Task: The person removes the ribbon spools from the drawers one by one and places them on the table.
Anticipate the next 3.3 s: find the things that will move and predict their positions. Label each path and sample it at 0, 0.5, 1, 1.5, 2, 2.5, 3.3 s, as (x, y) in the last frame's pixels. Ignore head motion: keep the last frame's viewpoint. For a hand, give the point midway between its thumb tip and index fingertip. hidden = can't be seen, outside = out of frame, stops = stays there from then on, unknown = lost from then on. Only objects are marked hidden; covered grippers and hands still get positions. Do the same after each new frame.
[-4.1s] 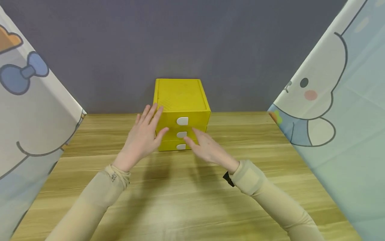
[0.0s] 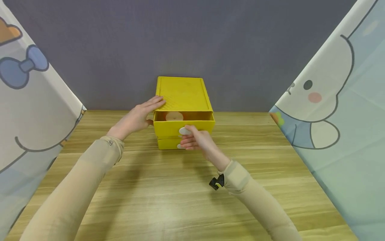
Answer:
yellow top drawer with white handle: (184, 125) (185, 129) (185, 130) (185, 132) (185, 133) (185, 135) (186, 137)
right hand: (182, 133) (182, 139) (182, 142) (182, 147) (183, 152) (183, 155) (183, 159)

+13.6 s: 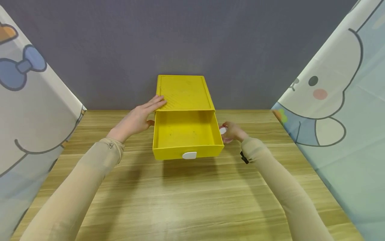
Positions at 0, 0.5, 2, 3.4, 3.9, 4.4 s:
right hand: (222, 133) (222, 137) (223, 137) (205, 162) (200, 177) (190, 171)

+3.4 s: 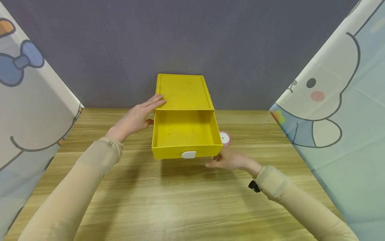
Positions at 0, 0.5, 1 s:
right hand: (205, 161) (199, 176) (189, 171)

